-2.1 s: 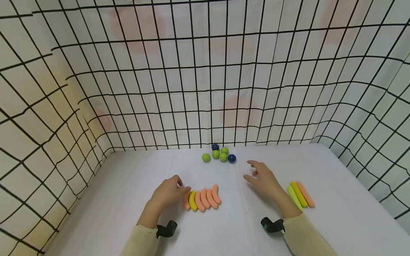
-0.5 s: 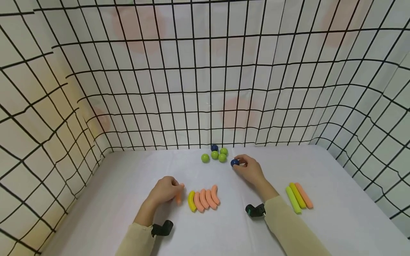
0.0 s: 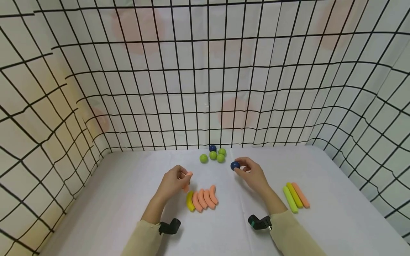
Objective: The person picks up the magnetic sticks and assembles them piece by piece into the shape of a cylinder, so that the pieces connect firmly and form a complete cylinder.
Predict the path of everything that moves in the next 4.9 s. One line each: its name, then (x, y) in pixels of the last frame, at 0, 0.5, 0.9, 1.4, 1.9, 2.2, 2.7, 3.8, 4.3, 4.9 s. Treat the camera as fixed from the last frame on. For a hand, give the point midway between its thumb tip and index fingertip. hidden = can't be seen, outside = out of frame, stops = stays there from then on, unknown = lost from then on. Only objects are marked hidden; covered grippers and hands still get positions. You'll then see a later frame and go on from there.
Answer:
curved pink magnetic stick: (187, 182) (205, 177) (208, 178) (215, 177) (217, 180) (217, 181) (217, 179) (213, 179) (211, 177) (207, 176)
dark blue magnetic ball: (235, 166) (232, 169) (229, 171) (226, 175) (226, 176) (225, 176) (228, 177) (224, 184) (221, 182) (218, 181)
left hand: (193, 175) (211, 171) (216, 172) (220, 177) (220, 177) (220, 177) (219, 178) (216, 176) (214, 175) (209, 174)
right hand: (238, 164) (235, 168) (231, 170) (228, 173) (227, 175) (228, 175) (230, 176) (226, 183) (226, 183) (220, 197)

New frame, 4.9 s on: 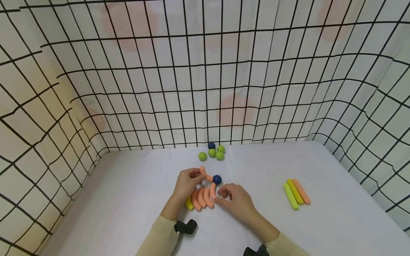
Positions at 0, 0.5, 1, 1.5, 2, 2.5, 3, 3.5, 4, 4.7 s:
dark blue magnetic ball: (217, 179) (216, 179) (216, 178) (215, 179) (215, 179) (217, 182) (217, 185) (216, 187) stops
curved pink magnetic stick: (213, 193) (214, 192) (223, 188) (228, 180) (227, 177) (228, 177) (228, 179) (227, 182) stops
right hand: (220, 196) (221, 200) (230, 190) (236, 176) (232, 169) (231, 169) (231, 170) (230, 174) (231, 174) (236, 170)

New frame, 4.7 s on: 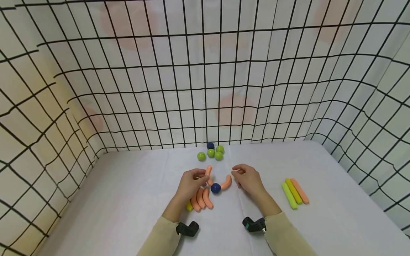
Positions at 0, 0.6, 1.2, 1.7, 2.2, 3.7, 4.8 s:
green magnetic ball: (218, 156) (218, 156) (219, 156) (219, 157) (216, 158) (214, 162) (214, 163)
right hand: (235, 170) (223, 153) (222, 155) (222, 155) (220, 156) (226, 154) (223, 147)

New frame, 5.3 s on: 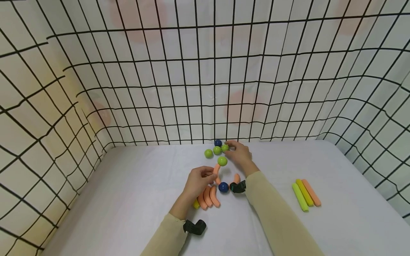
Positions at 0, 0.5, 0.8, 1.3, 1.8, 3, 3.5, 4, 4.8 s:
curved pink magnetic stick: (236, 180) (236, 180) (235, 183) (236, 188) stops
green magnetic ball: (225, 148) (227, 148) (231, 148) (239, 155) (242, 162) (247, 175) (245, 177) stops
left hand: (220, 172) (220, 172) (220, 171) (222, 174) (225, 175) (236, 188) (236, 189) (236, 188) (224, 179)
right hand: (228, 146) (229, 147) (235, 147) (243, 154) (245, 160) (249, 175) stops

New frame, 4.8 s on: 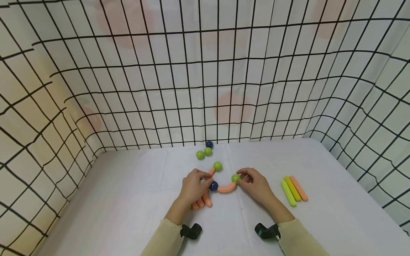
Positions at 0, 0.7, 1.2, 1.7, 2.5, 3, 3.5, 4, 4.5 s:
curved pink magnetic stick: (210, 174) (214, 181) (216, 186) (219, 188) (221, 189) (233, 190) (234, 191) (239, 194) (240, 195)
dark blue magnetic ball: (213, 186) (221, 190) (225, 191) (232, 188) (235, 186) (242, 177) (243, 178) (247, 181) (247, 181)
curved pink magnetic stick: (227, 188) (234, 187) (234, 186) (236, 179) (235, 174) (232, 169) (232, 171) (235, 173) (235, 174)
green magnetic ball: (218, 166) (218, 169) (216, 171) (213, 174) (212, 177) (220, 187) (221, 189) (225, 192) (226, 194)
green magnetic ball: (236, 178) (235, 174) (235, 172) (230, 168) (227, 168) (220, 169) (220, 171) (223, 173) (223, 175)
left hand: (215, 178) (217, 180) (219, 183) (219, 179) (217, 175) (222, 184) (216, 186) (213, 196) (212, 193)
right hand: (240, 177) (241, 175) (238, 182) (239, 175) (234, 184) (241, 176) (242, 176) (246, 179) (245, 180)

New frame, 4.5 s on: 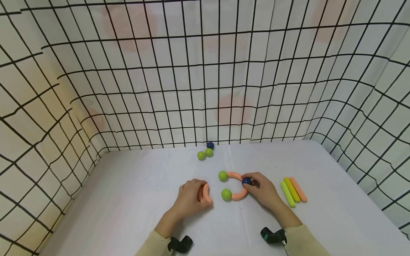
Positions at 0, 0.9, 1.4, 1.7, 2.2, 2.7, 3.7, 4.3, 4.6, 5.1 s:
curved pink magnetic stick: (206, 194) (213, 189) (214, 190) (214, 190) (213, 187) (215, 187) stops
left hand: (213, 193) (220, 190) (216, 184) (217, 185) (216, 182) (220, 183) (220, 182) (220, 182) (221, 185) (222, 191)
right hand: (245, 180) (246, 181) (245, 181) (246, 181) (246, 181) (245, 181) (245, 181) (246, 180) (243, 184) (233, 194)

